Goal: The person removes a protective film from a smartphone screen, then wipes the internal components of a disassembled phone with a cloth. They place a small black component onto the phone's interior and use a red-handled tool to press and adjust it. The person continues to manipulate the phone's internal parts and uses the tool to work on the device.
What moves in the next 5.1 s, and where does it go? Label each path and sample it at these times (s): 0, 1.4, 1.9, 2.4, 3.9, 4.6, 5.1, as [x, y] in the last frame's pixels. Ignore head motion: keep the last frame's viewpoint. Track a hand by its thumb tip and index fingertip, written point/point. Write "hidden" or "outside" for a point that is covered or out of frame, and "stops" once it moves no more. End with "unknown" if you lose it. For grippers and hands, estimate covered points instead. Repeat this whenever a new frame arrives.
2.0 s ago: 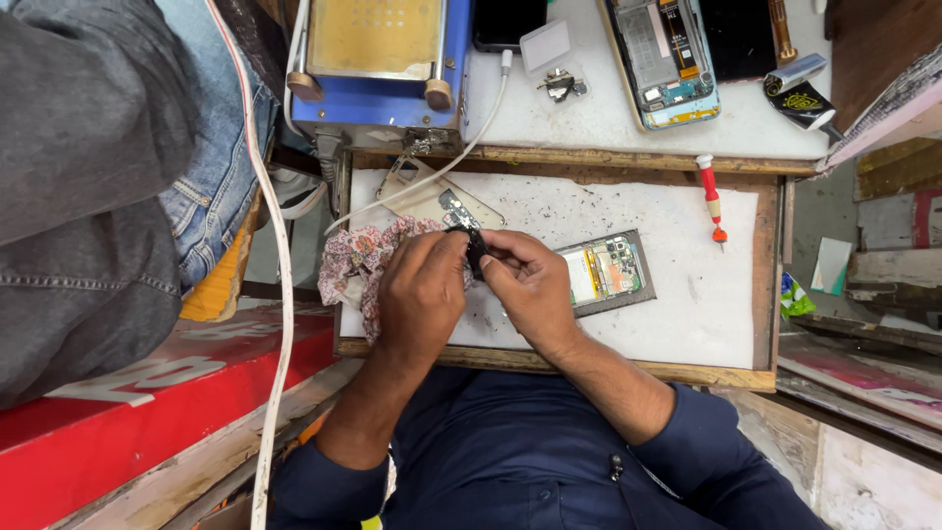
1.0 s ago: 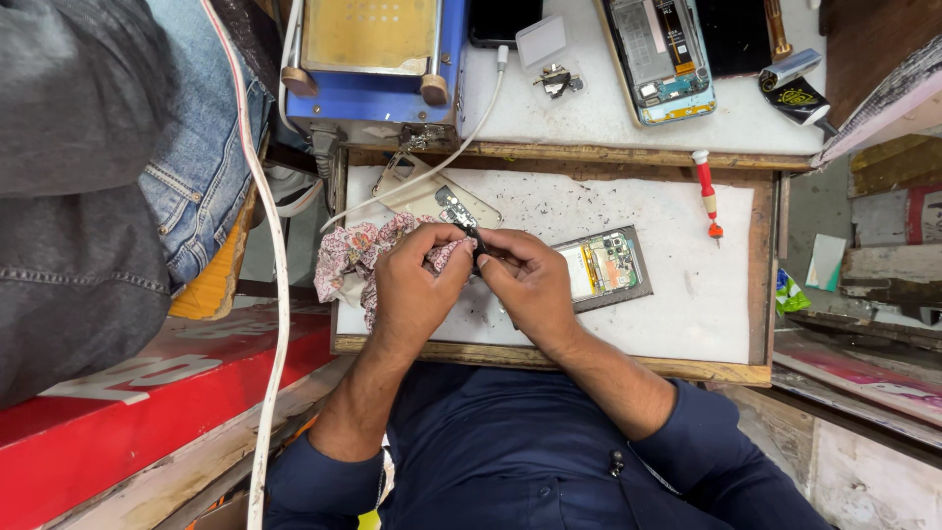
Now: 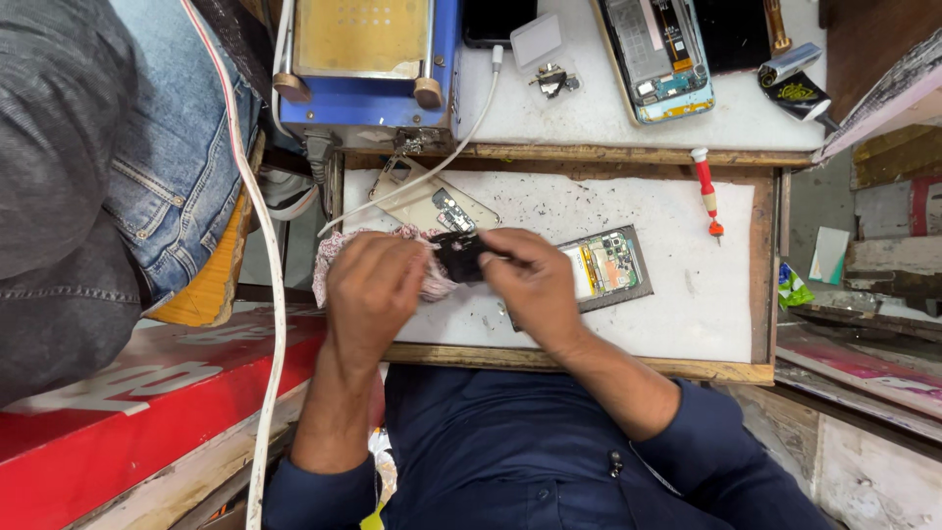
small black plastic phone cover plate: [459, 255] [613, 264] [609, 263] stops
pink floral cloth: [336, 261] [369, 275] stops
left hand: [418, 249]/[412, 247] [598, 301]/[608, 251] [600, 304]/[605, 254] [585, 301]/[593, 269] outside [564, 323]/[575, 279] [552, 318]/[559, 273]
right hand: [489, 258]/[485, 232] [678, 267]/[678, 247] [619, 286]/[623, 262] [621, 287]/[615, 253] [623, 286]/[605, 247] [625, 290]/[614, 246] [601, 288]/[610, 243]

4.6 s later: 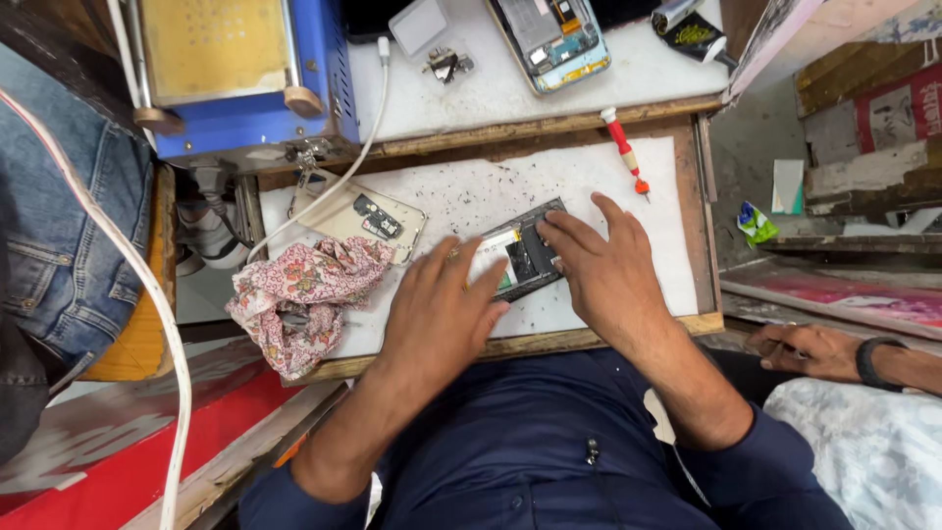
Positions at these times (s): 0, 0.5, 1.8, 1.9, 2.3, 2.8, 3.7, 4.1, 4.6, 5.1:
small black plastic phone cover plate: [540, 240] [535, 239] [543, 249] [550, 246] [562, 251] [562, 250] [540, 242] stops
pink floral cloth: [303, 296] [303, 296] [303, 296] [303, 296] [303, 296] [303, 296] [294, 288] [287, 270] [267, 288] [267, 288]
red-handled screwdriver: [626, 150] [626, 150] [626, 150] [626, 150] [626, 150] [626, 150] [626, 150] [638, 146] [462, 331] [347, 233]
left hand: [504, 310]/[505, 264] [499, 305]/[497, 259] [543, 266]/[522, 241] [549, 251]/[530, 237] [560, 266]/[543, 257] [558, 269]/[541, 260] [353, 277]/[330, 252] [276, 248]/[273, 235] [481, 331]/[478, 298] [372, 238]/[295, 201]
right hand: [564, 264]/[544, 222] [541, 266]/[541, 220] [550, 269]/[571, 228] [555, 269]/[573, 226] [580, 257]/[567, 241] [576, 257]/[566, 242] [635, 204]/[633, 181] [646, 189]/[640, 176] [507, 318]/[495, 312] [582, 237]/[574, 224]

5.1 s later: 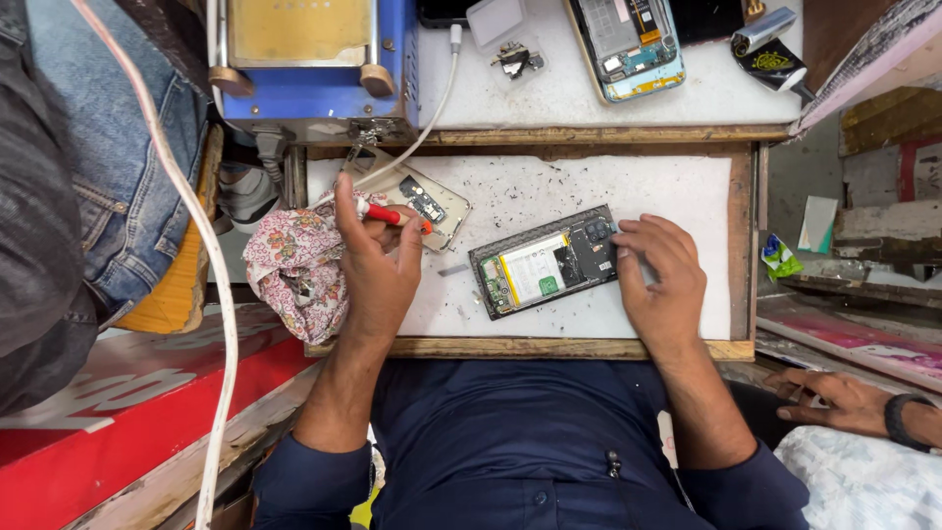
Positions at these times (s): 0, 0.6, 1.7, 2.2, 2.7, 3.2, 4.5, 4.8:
red-handled screwdriver: [391, 216] [495, 210] [545, 202] [558, 206] [571, 210] [586, 215] [392, 179] [406, 178]
left hand: [413, 224]/[345, 178] [507, 219]/[462, 160] [556, 209]/[546, 154] [582, 229]/[628, 200] [585, 225]/[618, 188] [587, 220]/[614, 185] [409, 185]/[365, 140] [421, 183]/[379, 136]
right hand: [624, 251]/[618, 236] [597, 259]/[594, 235] [593, 259]/[590, 239] [595, 259]/[592, 237] [596, 260]/[587, 240] [591, 273]/[586, 242] [601, 265]/[597, 238] [609, 259]/[603, 237]

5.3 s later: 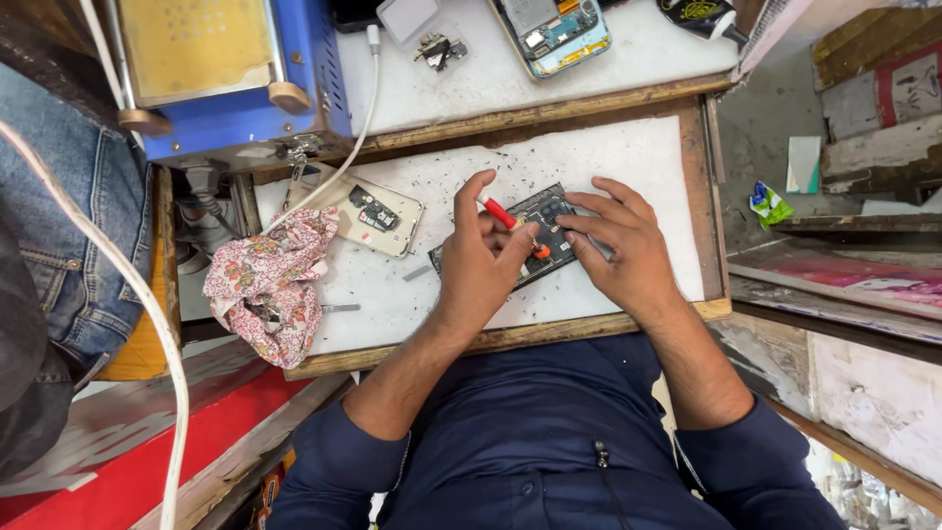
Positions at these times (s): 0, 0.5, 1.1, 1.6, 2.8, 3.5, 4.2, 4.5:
red-handled screwdriver: [508, 222] [509, 221] [527, 232] [544, 242] hidden hidden [354, 191] [360, 199]
left hand: [533, 230]/[492, 175] [531, 227]/[493, 175] [562, 259]/[561, 223] [561, 256]/[550, 212] [565, 271]/[589, 237] [571, 263]/[606, 250] [373, 192]/[324, 155] [380, 200]/[327, 160]
right hand: [571, 241]/[561, 221] [571, 242]/[560, 222] [568, 241]/[560, 220] [571, 242]/[560, 220] [575, 248]/[563, 222] [593, 256]/[564, 224] [585, 236]/[575, 210] [589, 231]/[580, 209]

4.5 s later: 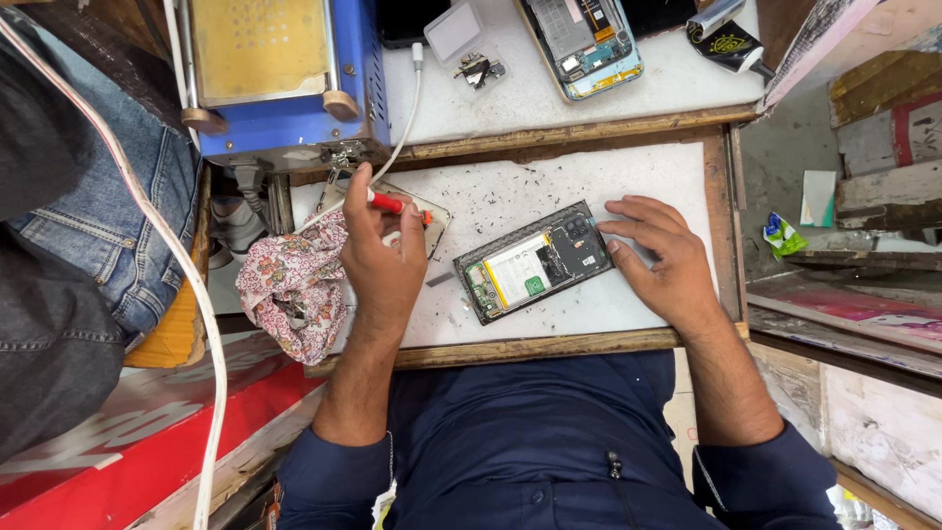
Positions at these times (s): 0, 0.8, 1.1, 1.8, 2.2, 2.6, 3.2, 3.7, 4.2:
red-handled screwdriver: [393, 205] [560, 216] [580, 234] [596, 243] [608, 250] [558, 199] [576, 203] [603, 204] hidden
left hand: [411, 207]/[366, 166] [583, 226]/[542, 166] [607, 249]/[583, 199] [617, 257]/[603, 215] [620, 257]/[617, 222] [579, 208]/[559, 160] [599, 215]/[593, 165] [605, 205]/[644, 163] [597, 210]/[632, 170]
right hand: [610, 248]/[602, 227] [595, 272]/[600, 257] [596, 268]/[606, 262] [598, 266]/[604, 256] [602, 261]/[606, 248] [615, 241]/[623, 208] [624, 233]/[620, 218] [601, 254]/[609, 220] [600, 257]/[608, 220]

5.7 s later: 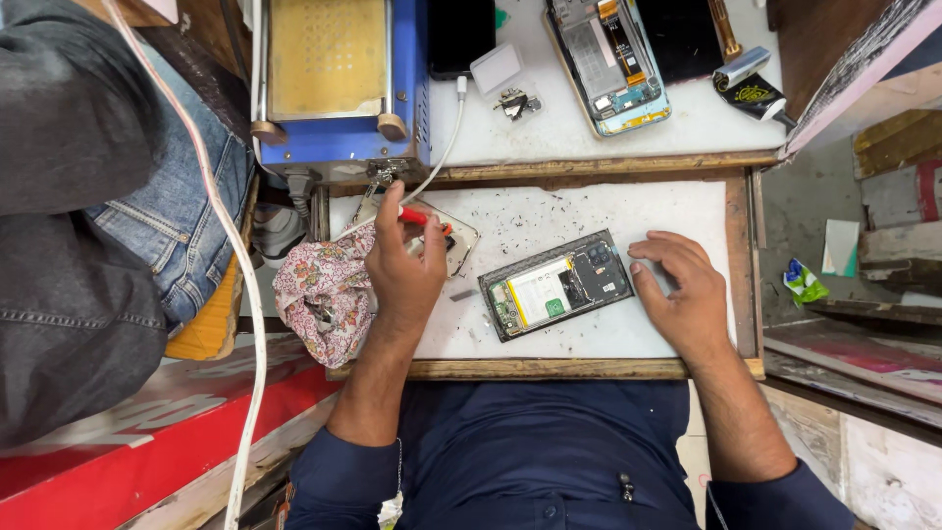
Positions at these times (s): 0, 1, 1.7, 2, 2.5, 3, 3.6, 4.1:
red-handled screwdriver: [418, 218] [587, 249] [591, 252] [597, 257] [597, 259] [610, 271] hidden hidden
left hand: [433, 219]/[397, 184] [616, 260]/[582, 204] [615, 261]/[585, 208] [621, 269]/[595, 217] [622, 274]/[596, 221] [635, 284]/[621, 235] [629, 295]/[675, 274] [650, 305]/[679, 273]
right hand: [638, 268]/[635, 253] [649, 281]/[635, 261] [631, 285]/[628, 257] [641, 279]/[629, 254] [641, 278]/[628, 255] [632, 289]/[627, 257] [646, 280]/[638, 261] [648, 292]/[634, 266]

